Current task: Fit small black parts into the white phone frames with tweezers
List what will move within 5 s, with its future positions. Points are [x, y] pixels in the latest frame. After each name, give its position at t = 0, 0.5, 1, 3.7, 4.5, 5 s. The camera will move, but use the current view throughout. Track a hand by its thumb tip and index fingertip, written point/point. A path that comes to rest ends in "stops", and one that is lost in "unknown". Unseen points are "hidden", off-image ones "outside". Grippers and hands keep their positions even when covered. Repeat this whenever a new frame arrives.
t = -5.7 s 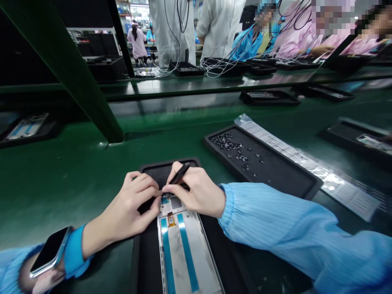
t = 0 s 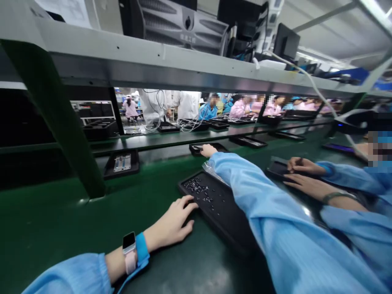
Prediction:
black tweezers: [197, 148] hidden hidden [156, 216] [159, 225] [161, 228]
black tray with white phone frame: [209, 149] [187, 158] [160, 169] [170, 274] [162, 279] [163, 276]
left hand: [191, 221]/[200, 207] [194, 222]/[203, 206] [161, 205]/[169, 200] [142, 229]/[141, 235] [146, 231]/[149, 231] [144, 230]/[146, 231]

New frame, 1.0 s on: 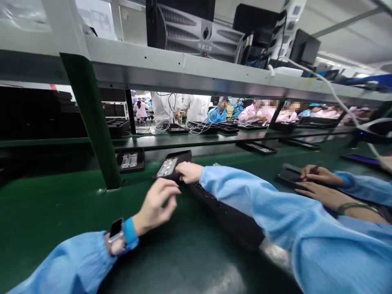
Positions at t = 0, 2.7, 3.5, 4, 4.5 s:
black tweezers: hidden [169, 208] [171, 216] stops
black tray with white phone frame: [173, 166] [182, 258] [177, 259] stops
left hand: [173, 199]/[180, 195] [157, 217]/[155, 223] [159, 220]/[161, 221] stops
right hand: [181, 178]/[180, 173] [159, 219]/[155, 216] [167, 219]/[163, 217] stops

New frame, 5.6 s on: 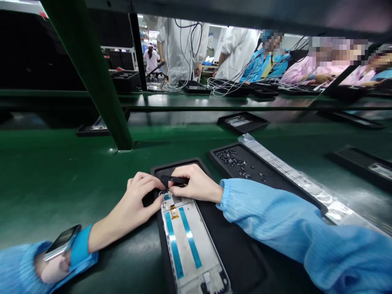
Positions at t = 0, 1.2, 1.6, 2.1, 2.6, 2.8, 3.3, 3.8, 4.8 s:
black tweezers: [176, 180] [170, 171] [195, 155] [180, 165] [177, 169] [172, 175] [178, 169] [186, 140] hidden
black tray with white phone frame: [199, 233] [207, 232] [209, 232] [205, 231] [203, 230] [203, 231] [203, 230] [212, 212] [162, 121]
black tray with white phone frame: [243, 123] [243, 123] [243, 123] [243, 123] [243, 123] [243, 123] [243, 123] [243, 123] [204, 106]
left hand: [163, 196]/[164, 191] [163, 195]/[166, 195] [163, 195]/[165, 197] [161, 194]/[163, 196] [161, 194]/[163, 196] [161, 193]/[162, 197] [161, 192]/[162, 194] [185, 253]/[182, 254] [155, 147]/[155, 144]
right hand: [174, 188]/[171, 191] [171, 188]/[169, 188] [181, 149]/[177, 170] [167, 175]/[172, 174] [166, 180]/[170, 180] [164, 184]/[167, 184] [168, 178]/[172, 179] [177, 150]/[186, 156] [212, 123]/[213, 117]

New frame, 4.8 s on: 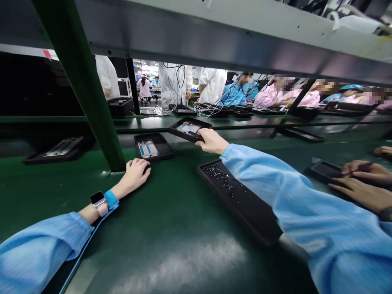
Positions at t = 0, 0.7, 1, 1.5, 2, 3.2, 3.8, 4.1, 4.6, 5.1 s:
black tweezers: hidden outside [262, 201] [244, 199] [228, 177] [179, 203] [175, 214] [172, 219] [179, 202] [178, 194]
black tray with white phone frame: [190, 129] [176, 248] [171, 246] [177, 247] [190, 266] [189, 263] [191, 263] [191, 263] [192, 264] [193, 268]
left hand: [148, 167]/[148, 164] [142, 172]/[143, 171] [148, 182]/[148, 179] [154, 188]/[151, 184] [162, 194]/[163, 187] [160, 208]/[164, 203] [161, 218]/[165, 218] [159, 220]/[164, 220] [161, 220]/[167, 222] [164, 222]/[167, 226]
right hand: [198, 143]/[199, 138] outside [253, 202]/[248, 199] [236, 199]/[237, 202] [220, 188]/[220, 190] [175, 209]/[174, 212] [177, 220]/[176, 219] [176, 221]/[175, 219] [176, 217]/[176, 218] [170, 207]/[173, 210]

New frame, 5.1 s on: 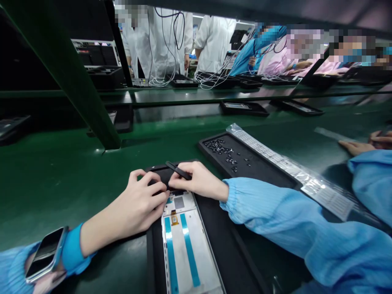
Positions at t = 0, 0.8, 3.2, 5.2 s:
black tray with white phone frame: [195, 238] [191, 232] [158, 117] [142, 118]
long clear plastic strip of stickers: [287, 167] [287, 167] [280, 162] hidden
left hand: [164, 198]/[167, 201] [160, 193]/[162, 196] [143, 128]/[141, 125] [143, 132]/[141, 127]
right hand: [170, 184]/[173, 186] [171, 181]/[174, 181] [311, 191]/[319, 186] unknown

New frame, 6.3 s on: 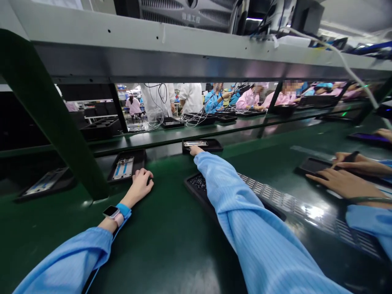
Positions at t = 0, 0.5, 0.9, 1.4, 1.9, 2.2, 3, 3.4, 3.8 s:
black tweezers: hidden hidden hidden [236, 177] [227, 180] [226, 179] [165, 229] [165, 222] [165, 223]
black tray with white phone frame: [127, 167] [124, 166] [120, 168] [114, 172] stops
black tray with white phone frame: [202, 146] [182, 152] [156, 220] [162, 275] [173, 277] [175, 281] [176, 286] stops
left hand: [150, 179]/[152, 179] [143, 171]/[142, 171] unknown
right hand: [188, 152]/[189, 150] [182, 155]/[178, 151] [193, 231]/[183, 238] [233, 187]/[229, 187] [224, 186]/[221, 185] [224, 186]/[222, 187] [161, 217]/[149, 225] [158, 219]/[149, 222] [154, 227]/[152, 230]

